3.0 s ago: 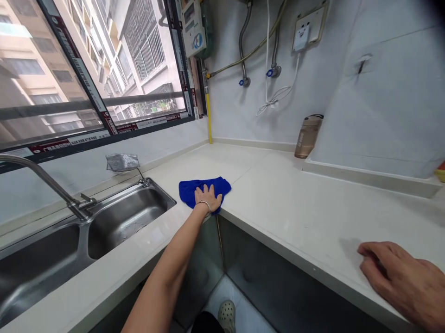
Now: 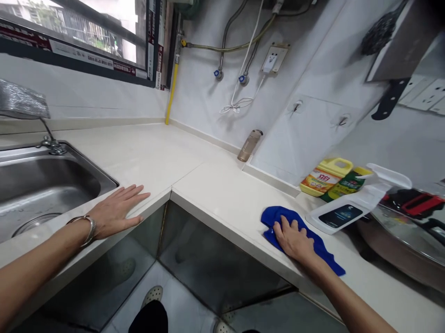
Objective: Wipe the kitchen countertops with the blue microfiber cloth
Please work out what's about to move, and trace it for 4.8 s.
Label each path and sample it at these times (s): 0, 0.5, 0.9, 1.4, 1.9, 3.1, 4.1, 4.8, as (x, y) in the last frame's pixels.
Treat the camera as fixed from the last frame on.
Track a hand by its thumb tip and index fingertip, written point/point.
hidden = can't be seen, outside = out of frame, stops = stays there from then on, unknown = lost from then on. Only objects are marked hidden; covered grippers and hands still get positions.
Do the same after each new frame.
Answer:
blue microfiber cloth: (299, 238) (288, 213) (263, 194) (236, 182) (214, 198) hidden (198, 178) (226, 209)
right hand: (276, 225)/(282, 219) (270, 198)/(275, 202) (246, 186)/(251, 184) (221, 177)/(224, 172) (204, 206)/(198, 192) unknown

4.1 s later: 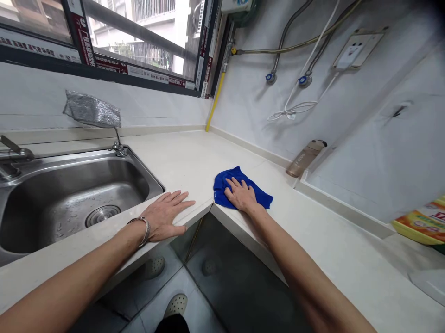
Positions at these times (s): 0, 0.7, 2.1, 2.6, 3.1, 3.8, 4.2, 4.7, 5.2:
blue microfiber cloth: (241, 190) (277, 234) (236, 193) (257, 181) (293, 207) (378, 268) (381, 291) (312, 253) (254, 206)
right hand: (226, 188)/(226, 179) (262, 233)/(254, 217) (226, 193)/(221, 183) (244, 177)/(244, 172) unknown

